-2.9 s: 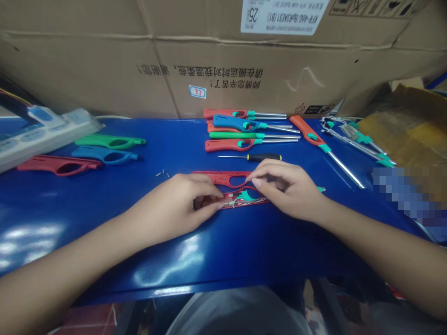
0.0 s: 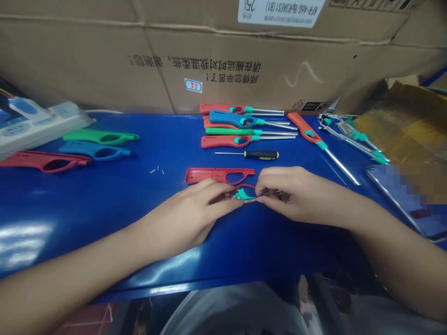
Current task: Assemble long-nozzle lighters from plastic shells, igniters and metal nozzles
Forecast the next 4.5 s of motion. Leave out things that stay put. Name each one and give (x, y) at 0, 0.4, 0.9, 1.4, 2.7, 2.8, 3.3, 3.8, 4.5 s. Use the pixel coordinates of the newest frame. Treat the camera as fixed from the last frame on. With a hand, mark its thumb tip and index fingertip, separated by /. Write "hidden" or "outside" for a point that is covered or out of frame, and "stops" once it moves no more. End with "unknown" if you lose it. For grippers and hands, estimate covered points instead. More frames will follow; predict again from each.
red plastic shell cover: (218, 175) (218, 175) (218, 175) (218, 175) (218, 175) (218, 175) (230, 170) (236, 178) (233, 196)
left hand: (219, 210)/(245, 204) (219, 209)/(246, 202) (222, 208)/(242, 199) (222, 207)/(243, 202) (220, 206)/(246, 202) (222, 207)/(244, 202) (225, 202)/(237, 188) (214, 187)/(227, 172) (224, 206)/(230, 191)
right hand: (260, 198)/(262, 201) (258, 196)/(264, 201) (256, 197)/(250, 197) (260, 194)/(261, 199) (261, 186)/(253, 185) (264, 182)/(243, 180) (260, 176)/(259, 176) (257, 177)/(257, 174) (248, 204)/(241, 186)

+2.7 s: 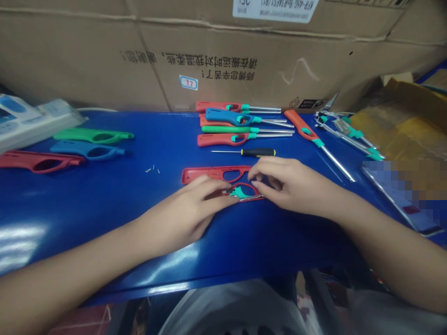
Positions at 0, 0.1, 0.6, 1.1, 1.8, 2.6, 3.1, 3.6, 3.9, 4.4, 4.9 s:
red lighter body with metal nozzle: (237, 195) (237, 194) (238, 195) (235, 198) (231, 200) (230, 201) (231, 201) (231, 198) (231, 195) (233, 194) (232, 178)
red plastic shell cover: (214, 173) (214, 173) (226, 169) (232, 176) (229, 194) (229, 196) (230, 196) (231, 192) (231, 192) (232, 190) (231, 175)
left hand: (217, 205)/(243, 201) (218, 206)/(241, 200) (221, 200)/(233, 187) (211, 186)/(223, 170) (220, 205)/(227, 190) (220, 206)/(225, 194) (220, 206)/(225, 194) (218, 203)/(225, 187) (221, 201)/(226, 190) (225, 202)/(229, 190) (215, 188)/(218, 177)
right hand: (258, 184)/(250, 183) (261, 180)/(240, 178) (257, 174)/(256, 174) (254, 175)/(254, 173) (245, 203)/(238, 185) (246, 202)/(239, 186) (247, 201)/(239, 185) (248, 200)/(238, 186) (245, 199)/(240, 193) (243, 198)/(238, 188) (255, 181)/(259, 178)

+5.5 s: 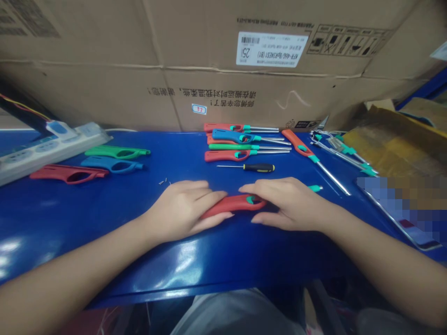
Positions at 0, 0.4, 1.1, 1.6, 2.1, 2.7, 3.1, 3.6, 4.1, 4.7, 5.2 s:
red lighter body with metal nozzle: (237, 205) (236, 212) (235, 199) (223, 183) (225, 194) (227, 200) (235, 199) (241, 209) (243, 216) (254, 212) (253, 210)
red plastic shell cover: (236, 202) (235, 209) (235, 196) (223, 180) (225, 191) (227, 198) (235, 197) (241, 207) (243, 214) (253, 210) (252, 208)
black and yellow screwdriver: (254, 167) (254, 167) (254, 167) (254, 167) (254, 167) (254, 167) (254, 167) (255, 169) (210, 183) (266, 153) (265, 163)
small silver screw: (170, 183) (170, 183) (170, 183) (170, 183) (170, 183) (170, 183) (170, 183) (170, 183) (167, 184) (227, 183) (231, 201)
left hand: (229, 216)/(226, 195) (232, 220)/(227, 205) (226, 206)/(226, 195) (218, 191)/(215, 185) (226, 203)/(221, 203) (227, 208)/(225, 202) (227, 207)/(232, 192) (227, 217)/(231, 202) (223, 232)/(235, 215) (234, 226)/(243, 204) (235, 212)/(235, 198)
right hand: (249, 214)/(242, 194) (249, 212)/(240, 204) (250, 201)/(249, 195) (282, 171)/(282, 169) (255, 194)/(252, 191) (254, 198)/(253, 198) (266, 195)/(263, 194) (257, 175)/(252, 169) (214, 184)/(211, 182) (278, 126)/(273, 140) (276, 130)/(268, 150)

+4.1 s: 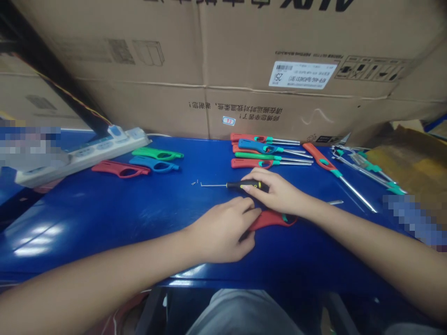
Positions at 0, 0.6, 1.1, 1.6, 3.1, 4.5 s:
red lighter body with metal nozzle: (270, 220) (280, 217) (283, 214) (282, 214) (282, 214) (277, 215)
red plastic shell cover: (270, 218) (279, 215) (282, 212) (281, 212) (282, 212) (277, 213)
black and yellow screwdriver: (241, 186) (297, 164) (297, 172) (292, 175) (336, 176) (313, 189)
small silver screw: (201, 184) (258, 187) (263, 204) (259, 208) (281, 214) hidden
left hand: (251, 232)/(261, 218) (261, 228)/(269, 209) (265, 215)/(265, 201) (263, 210)/(260, 213) (270, 232)/(270, 214) (259, 225)/(267, 210)
right hand: (245, 187)/(240, 186) (311, 140)/(303, 152) (308, 144)/(297, 161) (301, 148)/(290, 165) (313, 188)/(346, 155) (296, 200)/(314, 169)

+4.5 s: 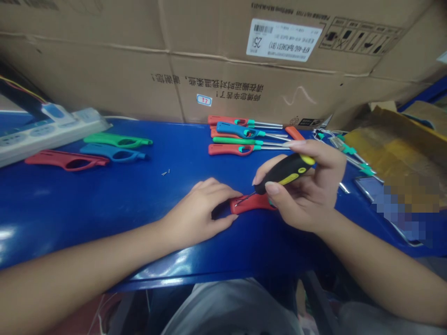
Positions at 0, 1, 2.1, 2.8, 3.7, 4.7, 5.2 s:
black and yellow screwdriver: (281, 175) (259, 168) (265, 173) (266, 188) (258, 174) stops
right hand: (268, 188)/(285, 150) (241, 186)/(248, 145) (249, 175)/(239, 150) (269, 176)/(248, 158) (247, 184)/(240, 153) (253, 182)/(242, 156) (256, 183)/(238, 153)

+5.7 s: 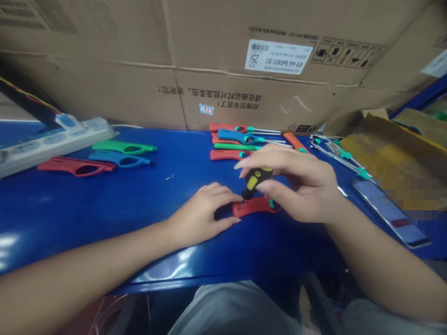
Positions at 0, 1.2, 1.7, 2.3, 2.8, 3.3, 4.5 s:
right hand: (256, 186)/(238, 162) (263, 178)/(239, 161) (258, 190)/(243, 174) (259, 193)/(233, 170) (253, 186)/(235, 157) (253, 183)/(235, 159) (256, 188)/(232, 159)

